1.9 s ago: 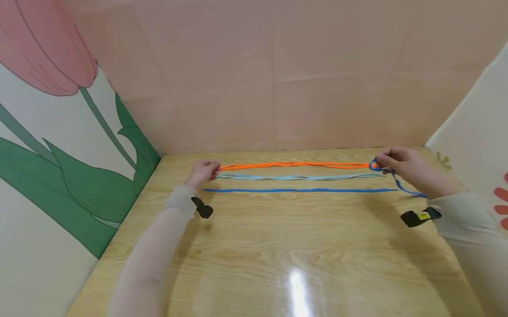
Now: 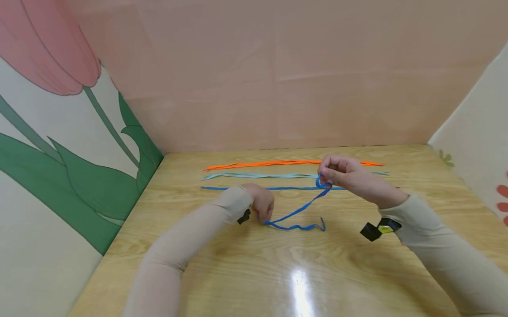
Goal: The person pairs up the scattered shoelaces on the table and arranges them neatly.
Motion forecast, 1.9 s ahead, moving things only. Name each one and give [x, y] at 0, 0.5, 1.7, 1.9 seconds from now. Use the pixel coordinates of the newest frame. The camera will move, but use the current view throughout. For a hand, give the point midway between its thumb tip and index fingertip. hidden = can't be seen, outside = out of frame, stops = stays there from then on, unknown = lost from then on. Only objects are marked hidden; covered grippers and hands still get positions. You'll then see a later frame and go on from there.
dark blue shoelace: [287, 217] [319, 224] [310, 148] [307, 152]
left hand: [274, 220] [335, 224] [220, 145] [213, 146]
right hand: [330, 174] [335, 177] [425, 139] [421, 145]

